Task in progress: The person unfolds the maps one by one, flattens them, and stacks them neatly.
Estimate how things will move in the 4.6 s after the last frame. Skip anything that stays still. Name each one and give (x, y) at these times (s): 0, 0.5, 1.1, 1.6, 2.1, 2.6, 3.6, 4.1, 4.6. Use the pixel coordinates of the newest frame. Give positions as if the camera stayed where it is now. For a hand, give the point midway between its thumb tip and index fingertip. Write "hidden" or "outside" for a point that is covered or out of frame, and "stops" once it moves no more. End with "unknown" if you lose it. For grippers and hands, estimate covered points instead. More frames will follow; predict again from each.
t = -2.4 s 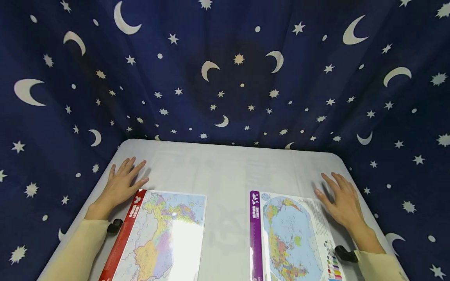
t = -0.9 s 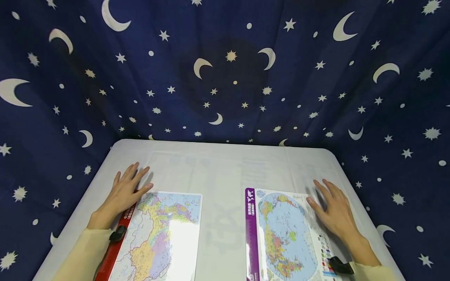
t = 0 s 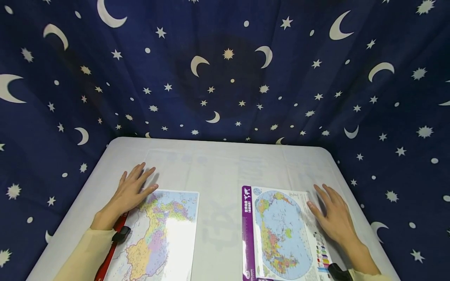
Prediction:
left hand: (161, 179) (166, 180) (176, 183) (184, 188) (188, 192) (195, 194) (208, 198) (212, 200) (216, 203)
right hand: (321, 196) (321, 200) (323, 204) (323, 207) stops

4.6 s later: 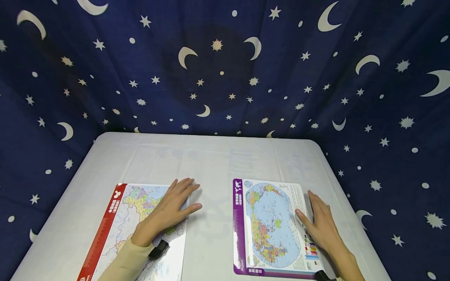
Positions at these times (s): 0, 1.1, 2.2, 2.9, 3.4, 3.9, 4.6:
left hand: (206, 197) (215, 204) (220, 210) (225, 212) unknown

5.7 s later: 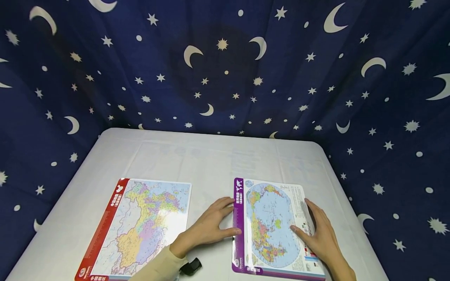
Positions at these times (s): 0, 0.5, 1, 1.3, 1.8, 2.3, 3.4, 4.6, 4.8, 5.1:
purple-edged folding world map: (273, 226) (273, 226) (274, 226) (275, 226) (275, 226) (275, 226) (274, 222) (273, 218) stops
left hand: (246, 219) (244, 218) (243, 216) (244, 216) (246, 221) (247, 220) (244, 216) (241, 212) stops
right hand: (307, 215) (307, 215) (311, 213) (314, 213) (312, 213) (310, 215) (310, 212) (313, 208) stops

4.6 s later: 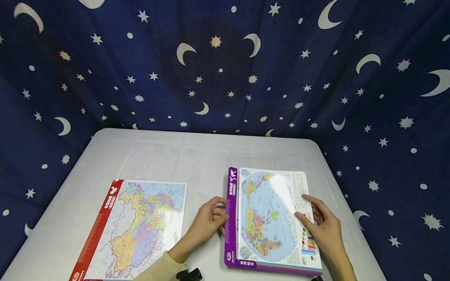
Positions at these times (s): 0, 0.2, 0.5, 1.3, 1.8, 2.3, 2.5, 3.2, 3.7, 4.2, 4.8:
purple-edged folding world map: (269, 218) (269, 217) (268, 214) (268, 212) (267, 212) (266, 210) (265, 210) (263, 209) (261, 208) (257, 206) (255, 203)
left hand: (237, 211) (236, 210) (234, 209) (231, 206) (229, 205) (226, 203) (224, 202) (220, 201) (217, 199) (212, 197) (208, 194)
right hand: (309, 206) (309, 205) (310, 203) (311, 201) (312, 200) (313, 199) (314, 199) (314, 200) (314, 199) stops

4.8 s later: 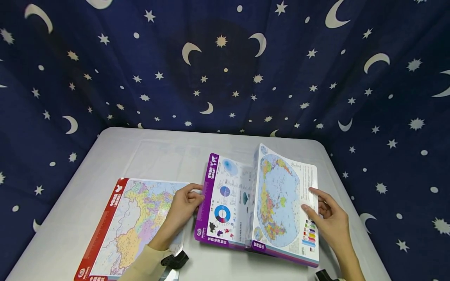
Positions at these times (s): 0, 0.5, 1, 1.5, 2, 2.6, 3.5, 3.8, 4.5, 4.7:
purple-edged folding world map: (259, 204) (257, 201) (256, 200) (256, 198) (254, 196) (253, 193) (252, 191) (251, 189) (248, 185) (247, 184)
left hand: (212, 193) (207, 190) (204, 189) (201, 187) (198, 186) (193, 184) (188, 180) (184, 178) (180, 175) (179, 173)
right hand: (316, 198) (317, 197) (319, 198) (320, 196) (320, 193) (320, 190) (320, 188) (321, 187) (317, 183) (315, 181)

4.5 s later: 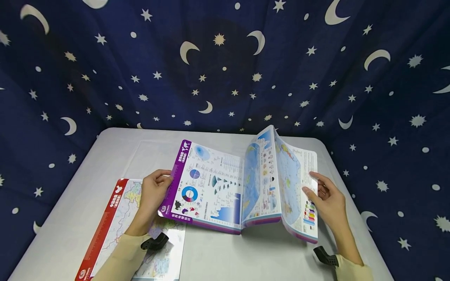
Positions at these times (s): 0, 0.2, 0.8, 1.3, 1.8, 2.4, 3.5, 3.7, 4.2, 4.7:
purple-edged folding world map: (247, 184) (246, 183) (245, 181) (242, 180) (240, 180) (237, 178) (234, 177) (233, 177) (231, 176) (229, 175)
left hand: (180, 175) (178, 173) (171, 171) (167, 170) (163, 171) (157, 169) (153, 168) (152, 169) (149, 168) (146, 168)

